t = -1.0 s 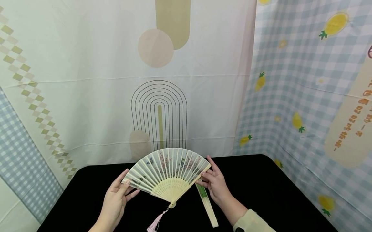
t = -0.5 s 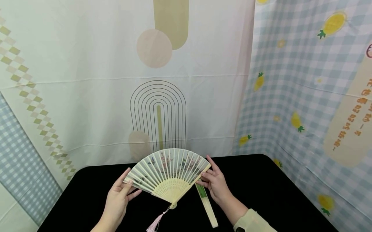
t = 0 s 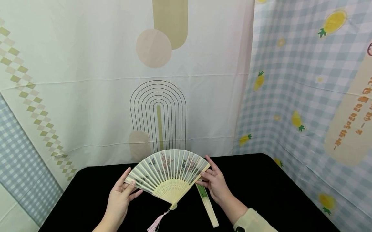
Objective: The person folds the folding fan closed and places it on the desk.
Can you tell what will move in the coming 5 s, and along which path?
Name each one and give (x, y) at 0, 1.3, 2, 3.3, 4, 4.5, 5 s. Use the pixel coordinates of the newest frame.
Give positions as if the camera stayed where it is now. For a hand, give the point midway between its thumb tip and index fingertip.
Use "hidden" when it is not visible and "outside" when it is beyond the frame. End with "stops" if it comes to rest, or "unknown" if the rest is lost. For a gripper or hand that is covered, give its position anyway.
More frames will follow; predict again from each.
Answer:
white floral folding fan with pink tassel: (169, 177) (168, 179) (167, 181) (169, 183) stops
left hand: (134, 173) (136, 175) (137, 175) (141, 174) (145, 172) stops
right hand: (205, 163) (201, 165) (198, 165) stops

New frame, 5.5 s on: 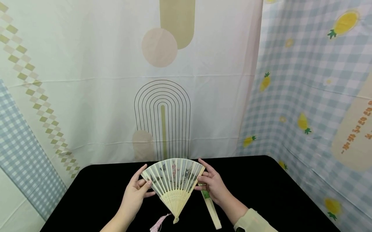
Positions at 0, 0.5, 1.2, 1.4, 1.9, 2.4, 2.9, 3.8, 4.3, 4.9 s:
white floral folding fan with pink tassel: (174, 186) (174, 188) (176, 191) (175, 192) (176, 194) (176, 195) (175, 193) (174, 186) stops
left hand: (150, 172) (152, 173) (157, 174) (158, 174) (159, 175) (160, 176) (158, 176) (155, 172) stops
right hand: (199, 167) (197, 168) (196, 170) (196, 171) (194, 172) (193, 172) (192, 173) (185, 183) stops

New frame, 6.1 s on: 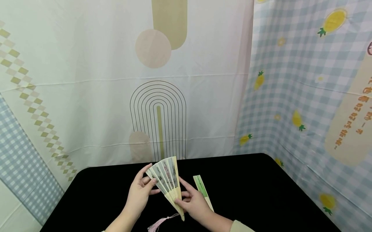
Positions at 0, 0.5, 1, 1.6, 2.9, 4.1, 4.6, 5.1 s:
white floral folding fan with pink tassel: (170, 187) (170, 188) (170, 190) (170, 192) (169, 195) stops
right hand: (177, 188) (177, 189) (175, 191) (175, 193) (173, 195) (172, 198) (172, 198) (174, 201)

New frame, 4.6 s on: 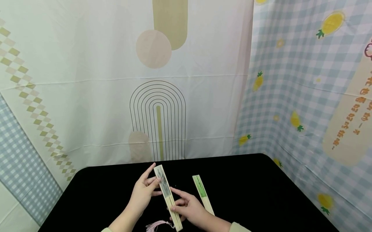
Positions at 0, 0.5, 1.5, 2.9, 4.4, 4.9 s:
white floral folding fan with pink tassel: (169, 196) (168, 195) (168, 199) (168, 205) stops
left hand: (159, 171) (158, 170) (159, 174) (160, 188) stops
right hand: (172, 197) (174, 201) (174, 203) (173, 208) stops

